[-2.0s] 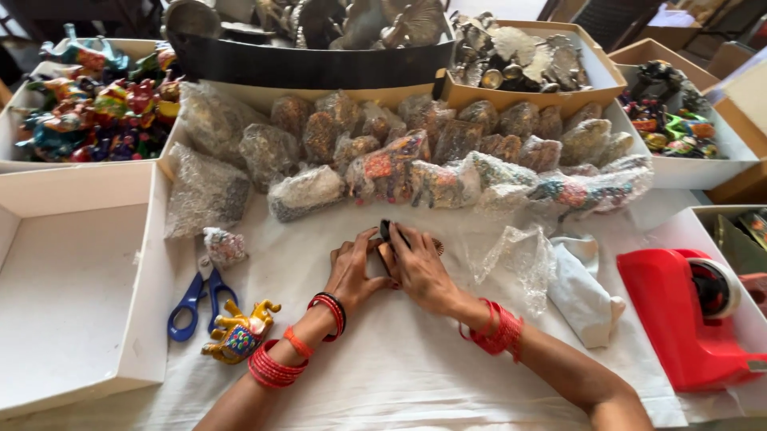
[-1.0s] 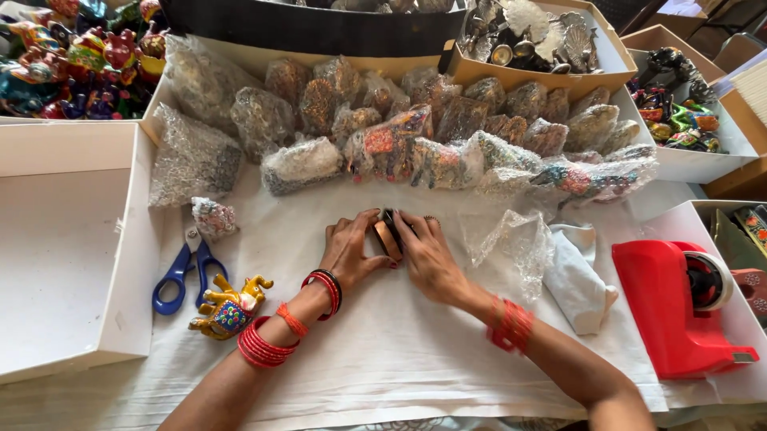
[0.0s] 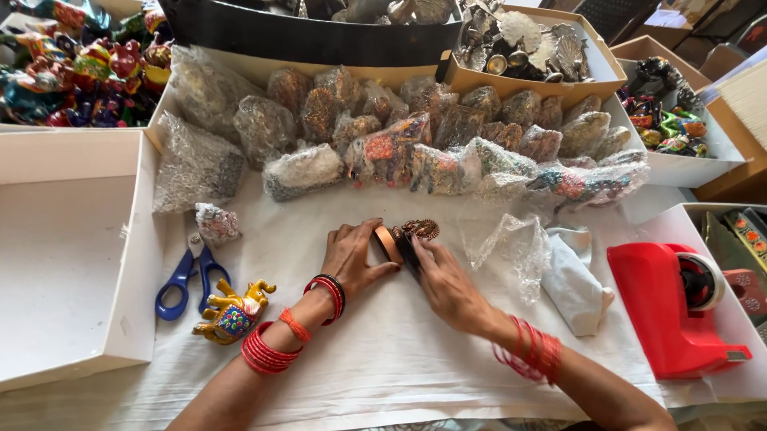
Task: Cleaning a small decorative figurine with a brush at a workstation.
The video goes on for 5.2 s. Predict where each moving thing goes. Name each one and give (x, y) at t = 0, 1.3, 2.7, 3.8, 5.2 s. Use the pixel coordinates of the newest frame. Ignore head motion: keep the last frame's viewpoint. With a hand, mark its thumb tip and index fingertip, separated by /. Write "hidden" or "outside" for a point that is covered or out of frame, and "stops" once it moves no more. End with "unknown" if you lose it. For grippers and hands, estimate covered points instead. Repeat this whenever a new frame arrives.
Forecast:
black cleaning brush: (409, 254) (422, 243) (417, 239) (427, 245) (426, 264)
left hand: (397, 267)/(378, 219) (399, 268)/(383, 222) (397, 270)/(389, 232) (399, 274)/(391, 237) (398, 275)/(391, 240)
right hand: (420, 268)/(415, 234) (438, 264)/(421, 227) (439, 264)/(421, 227) (444, 264)/(431, 230) (447, 284)/(422, 247)

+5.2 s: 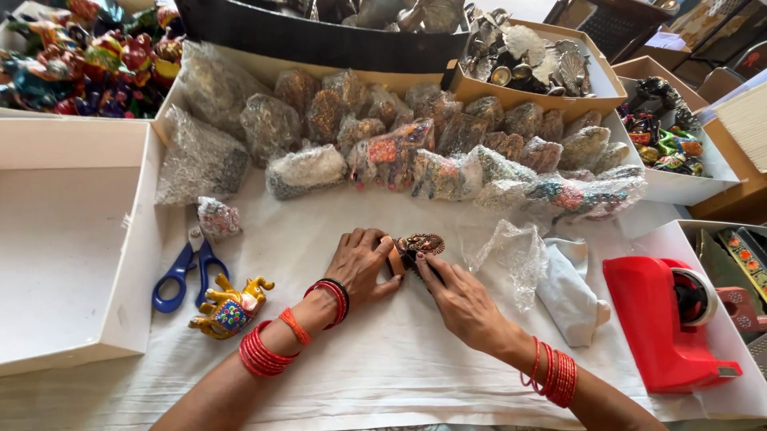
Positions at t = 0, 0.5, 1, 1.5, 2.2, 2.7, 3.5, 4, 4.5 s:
small copper figurine: (413, 249) (396, 258) (400, 252) (409, 251) (409, 252) (416, 255) stops
black cleaning brush: (423, 268) (399, 241) (394, 213) (421, 234) (420, 225) (457, 248) (422, 249) (450, 244) (466, 250)
left hand: (396, 278)/(390, 243) (396, 278)/(389, 245) (397, 278)/(388, 246) (397, 279)/(391, 245) (397, 280)/(392, 245) (396, 282)/(391, 247) (396, 285)/(383, 224) (398, 285)/(385, 217) (399, 283)/(388, 224)
right hand: (443, 289)/(420, 251) (424, 264)/(406, 225) (417, 235)/(400, 201) (445, 255)/(426, 220) (440, 242)/(420, 209) (480, 258)/(453, 235) (453, 250)/(421, 240) (481, 245)/(445, 237) (492, 253)/(457, 243)

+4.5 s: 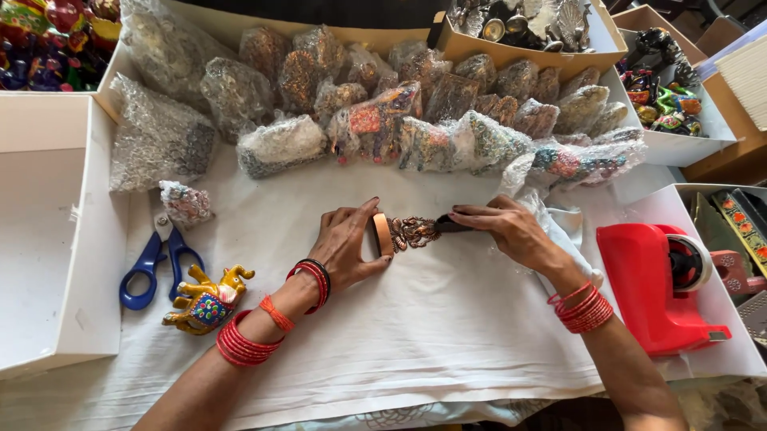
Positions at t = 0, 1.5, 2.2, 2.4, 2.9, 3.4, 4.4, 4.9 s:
black cleaning brush: (455, 223) (428, 238) (454, 211) (413, 250) (432, 223) (445, 218) (454, 217) (457, 218)
left hand: (386, 260)/(372, 198) (392, 260)/(383, 211) stops
right hand: (482, 224)/(446, 215) (453, 231)/(420, 241) (485, 212)/(448, 208) (446, 244)/(407, 252) (453, 226)/(421, 231) (466, 222)/(429, 221) (471, 217)/(443, 219) (479, 219)/(448, 218)

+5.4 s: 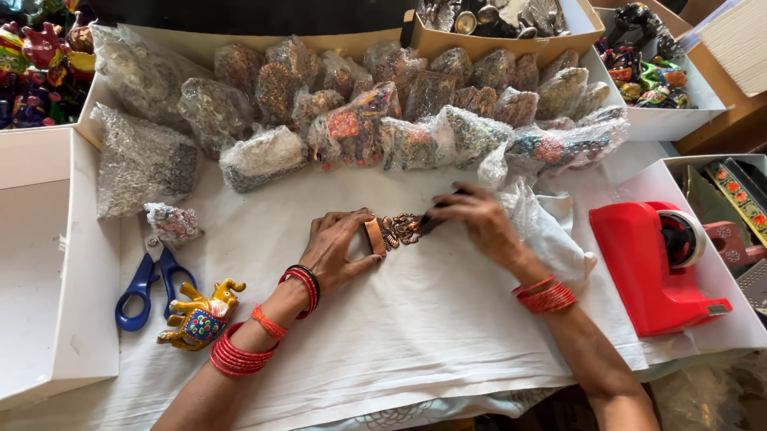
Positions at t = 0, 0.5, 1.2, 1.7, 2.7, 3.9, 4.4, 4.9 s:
black cleaning brush: (437, 214) (421, 224) (430, 222) (423, 226) (409, 215) (446, 228) (425, 226) (387, 220)
right hand: (463, 212)/(431, 215) (447, 221)/(416, 227) (451, 219)/(420, 225) (457, 222)/(420, 220) (442, 219)/(410, 210) (475, 234)/(442, 221) (453, 235)/(425, 220) (402, 237)/(393, 209)

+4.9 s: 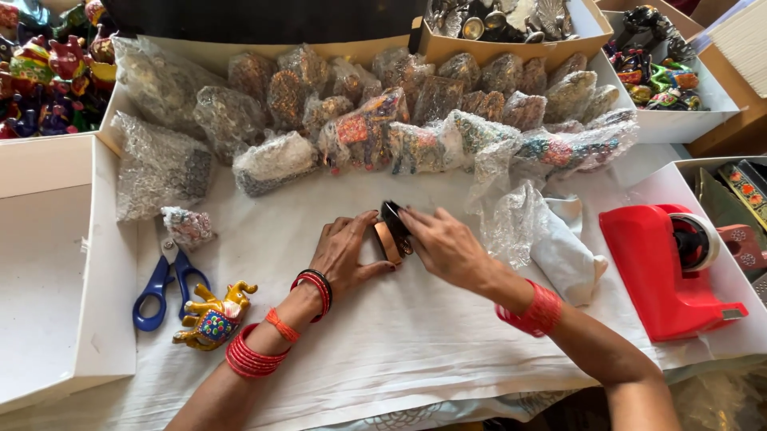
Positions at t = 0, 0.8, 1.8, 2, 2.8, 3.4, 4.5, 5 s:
small copper figurine: (395, 242) (403, 232) (401, 225) (403, 229) (391, 231) (395, 236) (398, 224) (398, 225)
black cleaning brush: (397, 223) (406, 257) (382, 226) (410, 260) (383, 230) (394, 228) (411, 247) (413, 254)
right hand: (411, 240)/(403, 211) (419, 277)/(416, 243) (395, 242)/(389, 211) (428, 283)/(415, 252) (395, 243)/(387, 215) (408, 249)/(404, 221) (425, 269)/(413, 239) (429, 273)/(416, 242)

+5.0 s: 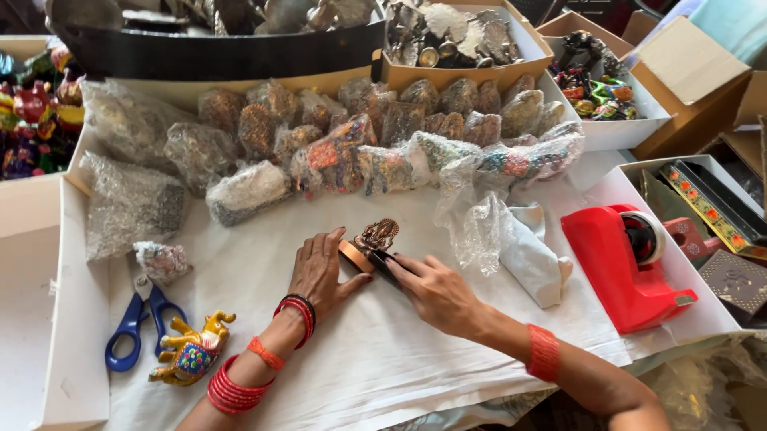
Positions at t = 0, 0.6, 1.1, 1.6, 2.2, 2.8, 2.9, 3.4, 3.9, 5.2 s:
small copper figurine: (372, 242) (368, 242) (359, 248) (367, 241) (363, 249) (364, 264) (366, 282) (368, 288) (360, 258) (353, 260)
black cleaning brush: (388, 268) (385, 265) (362, 219) (380, 211) (374, 230) (403, 208) (396, 214) (382, 228) (375, 235) (351, 232)
left hand: (368, 276)/(340, 226) (366, 275)/(338, 226) (365, 275)/(338, 230) (365, 275)/(344, 238) (366, 274)/(345, 240) (341, 248)/(337, 233) (342, 247)/(339, 235) (349, 308)/(368, 252) (369, 294)/(342, 223) (364, 287)/(339, 234)
right hand: (405, 285)/(390, 256) (401, 283)/(384, 256) (376, 237)/(366, 214) (391, 222)/(384, 202) (389, 246)/(373, 223) (408, 217)/(405, 195) (404, 223)/(400, 200) (391, 237)/(384, 214) (385, 247)/(377, 223) (367, 250)/(355, 223)

